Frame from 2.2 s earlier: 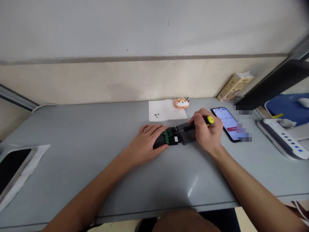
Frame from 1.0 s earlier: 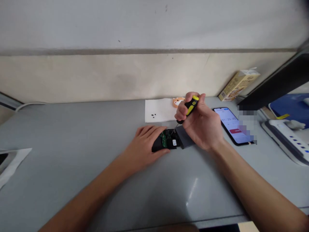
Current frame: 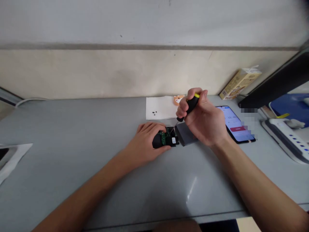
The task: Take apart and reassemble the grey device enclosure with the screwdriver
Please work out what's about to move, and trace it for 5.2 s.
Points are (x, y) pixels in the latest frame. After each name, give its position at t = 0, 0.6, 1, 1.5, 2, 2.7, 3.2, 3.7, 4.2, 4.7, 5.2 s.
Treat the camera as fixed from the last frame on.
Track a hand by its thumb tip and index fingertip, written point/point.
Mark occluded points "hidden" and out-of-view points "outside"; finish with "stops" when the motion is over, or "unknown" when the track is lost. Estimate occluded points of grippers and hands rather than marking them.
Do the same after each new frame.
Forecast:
black and yellow screwdriver: (187, 109) (188, 109) (189, 111) (191, 109) (192, 109) (191, 110) (191, 111) (190, 111) (186, 115) (180, 122) (183, 118)
left hand: (169, 147)/(166, 135) (168, 145)/(166, 131) (168, 145)/(166, 131) (168, 146)/(167, 129) (168, 145)/(166, 125) (167, 145)/(168, 127) (168, 145)/(168, 127) (150, 133)/(150, 131) (148, 123)/(151, 123) (146, 121)/(150, 122) (155, 134)/(157, 132)
right hand: (207, 83)/(193, 100) (213, 84)/(191, 103) (216, 84)/(191, 106) (220, 84)/(194, 106) (217, 83)/(194, 107) (209, 86)/(194, 107) (211, 85)/(193, 107) (206, 85)/(194, 107) (208, 86)/(191, 110) (195, 95)/(184, 120) (199, 93)/(193, 117)

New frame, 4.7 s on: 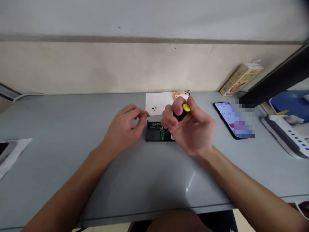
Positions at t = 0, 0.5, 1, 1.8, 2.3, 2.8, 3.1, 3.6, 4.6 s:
black and yellow screwdriver: (180, 115) (182, 112) (211, 98) (209, 101) (195, 114) stops
green circuit board: (163, 131) (163, 131) (163, 131) (168, 131) (177, 138) (175, 150) stops
dark grey enclosure tray: (157, 133) (158, 134) (158, 133) (162, 133) (160, 125) (158, 130) (156, 130) (157, 127) (157, 127)
grey enclosure cover with red logo: (184, 131) (184, 131) (184, 131) (184, 131) (190, 124) (187, 124) stops
tiny black screw: hidden hidden (171, 117) (171, 107) stops
left hand: (145, 116)/(150, 117) (154, 129)/(156, 127) (157, 117)/(159, 120) (171, 141)/(176, 123) (182, 151)/(185, 127) (154, 126)/(155, 121) (146, 123)/(148, 123) (146, 119)/(150, 115) (166, 136)/(169, 136)
right hand: (196, 88)/(184, 114) (200, 86)/(193, 111) (240, 67)/(228, 93) (200, 99)/(196, 109) (186, 119)/(185, 115) (185, 118)/(185, 114) (185, 117)/(186, 115) (184, 117)/(185, 115) (184, 114)/(186, 117)

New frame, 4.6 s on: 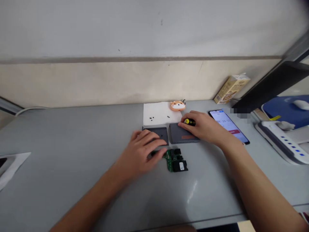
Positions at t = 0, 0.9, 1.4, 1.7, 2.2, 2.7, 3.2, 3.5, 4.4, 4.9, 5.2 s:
left hand: (163, 147)/(166, 146) (140, 127)/(142, 127) (140, 129)/(143, 128) (141, 128)/(144, 127) (142, 130)/(144, 129) (143, 130)/(145, 129) (141, 129)/(143, 127) (140, 130)/(143, 126) (152, 138)/(154, 137) (164, 148)/(164, 147) (140, 129)/(143, 126)

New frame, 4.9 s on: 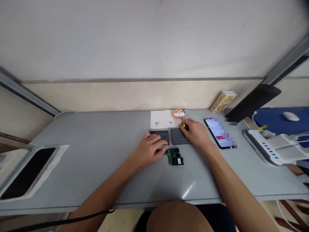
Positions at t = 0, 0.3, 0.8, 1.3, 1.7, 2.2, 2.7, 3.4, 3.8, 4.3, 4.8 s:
black and yellow screwdriver: (185, 126) (186, 127) (191, 148) (185, 151) (174, 137) (172, 138) (186, 126) (186, 121) stops
green circuit board: (174, 156) (174, 156) (173, 157) (168, 144) (162, 134) (161, 136) (164, 138) stops
left hand: (166, 146)/(166, 146) (148, 131)/(150, 129) (144, 133)/(144, 136) (145, 134)/(147, 133) (146, 136)/(149, 133) (148, 135)/(151, 133) (148, 134)/(151, 130) (164, 144)/(166, 131) stops
right hand: (181, 125)/(182, 127) (181, 125)/(182, 128) (181, 145)/(180, 145) (173, 154)/(172, 146) (166, 140)/(165, 135) (165, 143)/(164, 137) (180, 122)/(176, 122) (186, 115)/(185, 121) (188, 114)/(186, 120) stops

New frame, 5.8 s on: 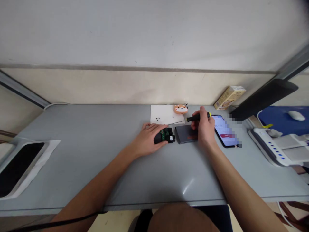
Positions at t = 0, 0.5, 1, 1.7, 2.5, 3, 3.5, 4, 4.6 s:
black and yellow screwdriver: (193, 119) (189, 122) (188, 124) (186, 126) (177, 119) (181, 121) (181, 121) (182, 122) (181, 119)
left hand: (166, 141)/(169, 128) (164, 132)/(164, 133) (166, 137)/(168, 128) (166, 141)/(169, 131) (167, 141)/(168, 136) stops
right hand: (202, 106)/(193, 115) (196, 108)/(189, 120) (192, 110)/(187, 122) (188, 113)/(186, 125) (170, 109)/(175, 119) (179, 108)/(182, 119) (179, 108)/(180, 120) (178, 110)/(180, 120) (176, 108)/(177, 116)

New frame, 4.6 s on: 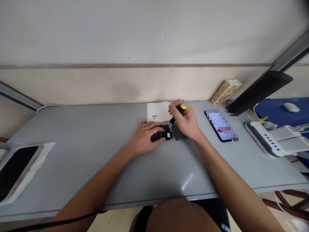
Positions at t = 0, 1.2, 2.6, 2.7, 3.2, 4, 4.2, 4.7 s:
black and yellow screwdriver: (176, 116) (180, 115) (176, 115) (179, 115) (179, 115) (179, 114) (177, 115) (188, 105)
right hand: (171, 106)/(172, 114) (179, 101)/(183, 110) (182, 100)/(181, 107) (180, 101)/(182, 110) (180, 103)/(185, 109) (187, 96)/(178, 105) (185, 98)/(180, 107) (192, 95)/(190, 102)

